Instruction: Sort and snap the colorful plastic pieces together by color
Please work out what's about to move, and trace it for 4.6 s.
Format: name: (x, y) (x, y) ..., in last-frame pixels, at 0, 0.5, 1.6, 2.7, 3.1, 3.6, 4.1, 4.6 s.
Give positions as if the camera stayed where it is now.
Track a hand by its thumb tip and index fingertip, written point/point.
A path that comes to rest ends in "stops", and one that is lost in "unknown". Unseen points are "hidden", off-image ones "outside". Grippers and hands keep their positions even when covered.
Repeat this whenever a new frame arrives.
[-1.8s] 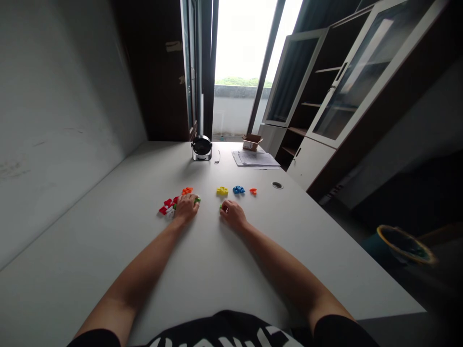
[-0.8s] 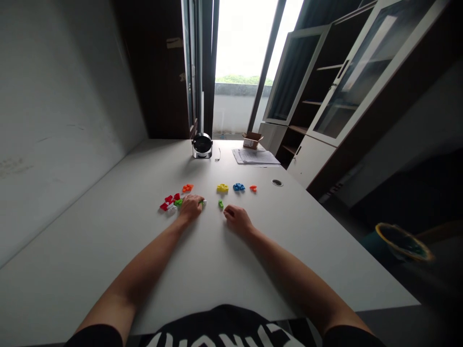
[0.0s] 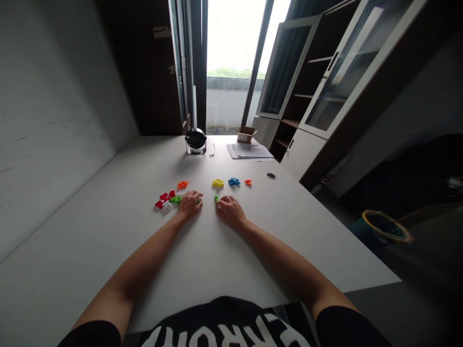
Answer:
white plastic piece: (200, 201) (201, 199) (204, 194) (213, 203) (214, 205) (215, 205) stops
left hand: (201, 201)/(203, 197) (199, 202)/(202, 195) (203, 196)/(203, 197) (212, 205)/(211, 204) (215, 208)/(212, 206) (212, 203)/(213, 204) (214, 207)/(214, 205) (214, 207)/(214, 205)

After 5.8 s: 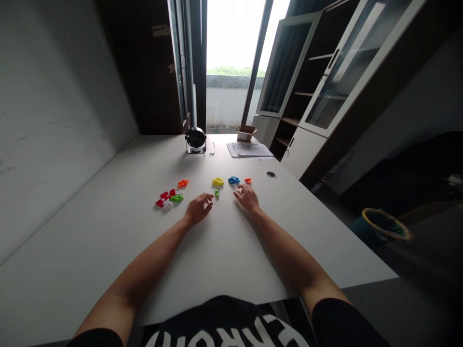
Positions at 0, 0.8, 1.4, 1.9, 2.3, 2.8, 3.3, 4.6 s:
red plastic piece: (172, 192) (172, 192) (172, 192) (172, 192) (172, 192) (172, 192) (172, 192) (195, 192)
left hand: (210, 204)/(214, 199) (199, 203)/(206, 200) (197, 201)/(203, 194) (199, 201)/(203, 196) (195, 199)/(197, 196) (199, 200)/(201, 195) (198, 199)/(199, 194) (195, 196)/(198, 193)

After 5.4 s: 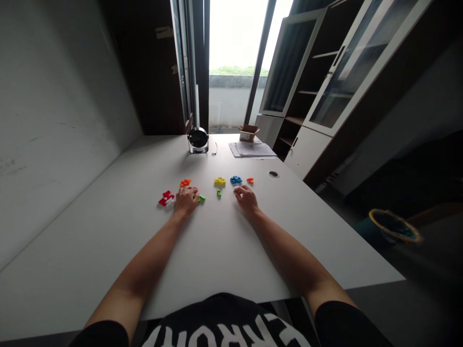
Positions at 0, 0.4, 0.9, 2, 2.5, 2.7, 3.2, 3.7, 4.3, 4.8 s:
red plastic piece: (195, 190) (197, 188) (197, 192) (217, 199) stops
left hand: (197, 194)/(197, 193) (199, 195)/(199, 192) (202, 193)/(201, 195) (218, 203)/(220, 199) (213, 203)/(218, 198) (214, 204)/(218, 202) (211, 201)/(215, 199) (216, 203)/(217, 203) stops
right hand: (238, 194)/(234, 194) (238, 194)/(234, 194) (237, 194)/(234, 194) (221, 201)/(219, 202) (221, 204)/(222, 199) (221, 205)/(221, 200) (221, 203)/(222, 199) (221, 203)/(220, 201) (220, 207)/(220, 203) (220, 205)/(218, 199)

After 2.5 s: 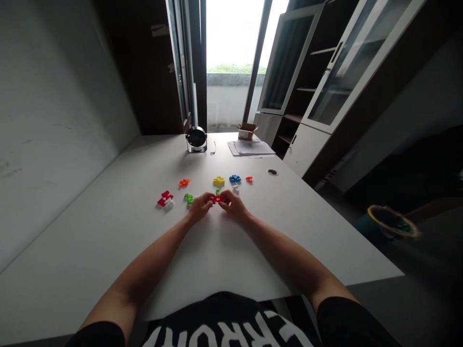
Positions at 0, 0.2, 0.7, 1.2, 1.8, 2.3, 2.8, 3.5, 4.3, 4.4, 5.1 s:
red plastic piece: (218, 200) (218, 200) (218, 198) (217, 200) (217, 201) (218, 200) (218, 201) (219, 200) (215, 201) (216, 199) (254, 190)
right hand: (220, 203)/(221, 199) (220, 204)/(220, 199) (220, 202)/(221, 198) (220, 203)/(219, 200) (218, 206)/(218, 202) (219, 205)/(217, 199) (218, 203)/(218, 202) (220, 204)/(217, 200) (218, 204)/(218, 201) (219, 204)/(219, 199) (254, 193)/(252, 189)

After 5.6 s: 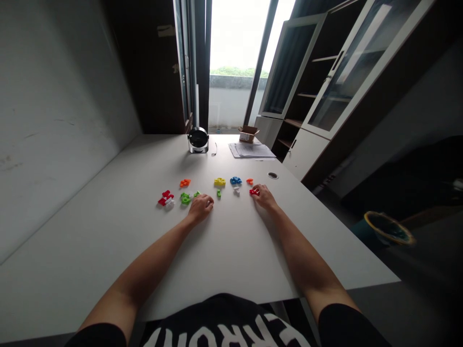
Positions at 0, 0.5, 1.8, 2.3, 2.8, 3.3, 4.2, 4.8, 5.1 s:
orange plastic piece: (183, 183) (183, 183) (183, 183) (183, 186) (184, 190) (183, 189) (219, 201) stops
left hand: (211, 204)/(214, 205) (209, 202)/(210, 202) (191, 192)/(189, 187) (190, 190)/(187, 188) (186, 193)/(185, 191) (188, 191)/(187, 186) (216, 203)/(219, 199) stops
right hand: (252, 194)/(253, 191) (250, 190)/(248, 185) (239, 195)/(236, 193) (237, 194)/(235, 196) (222, 203)/(220, 206) (225, 201)/(223, 204) (220, 203)/(221, 203) stops

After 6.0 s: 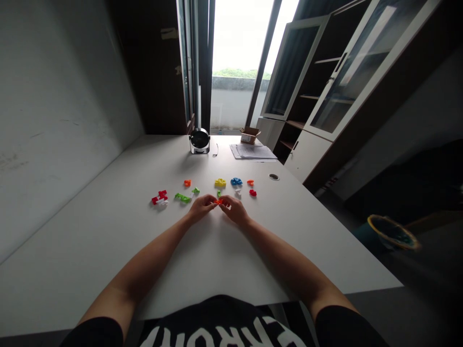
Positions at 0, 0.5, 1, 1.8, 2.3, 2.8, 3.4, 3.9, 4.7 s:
orange plastic piece: (219, 202) (220, 202) (218, 203) (241, 184) (260, 184) (254, 182) stops
right hand: (220, 205)/(219, 200) (221, 203)/(221, 200) (221, 202)/(225, 202) (243, 184)/(244, 182) (259, 183)/(260, 183) (257, 180)/(255, 177) (253, 182)/(254, 179) (254, 182)/(251, 183) (252, 195)/(251, 194)

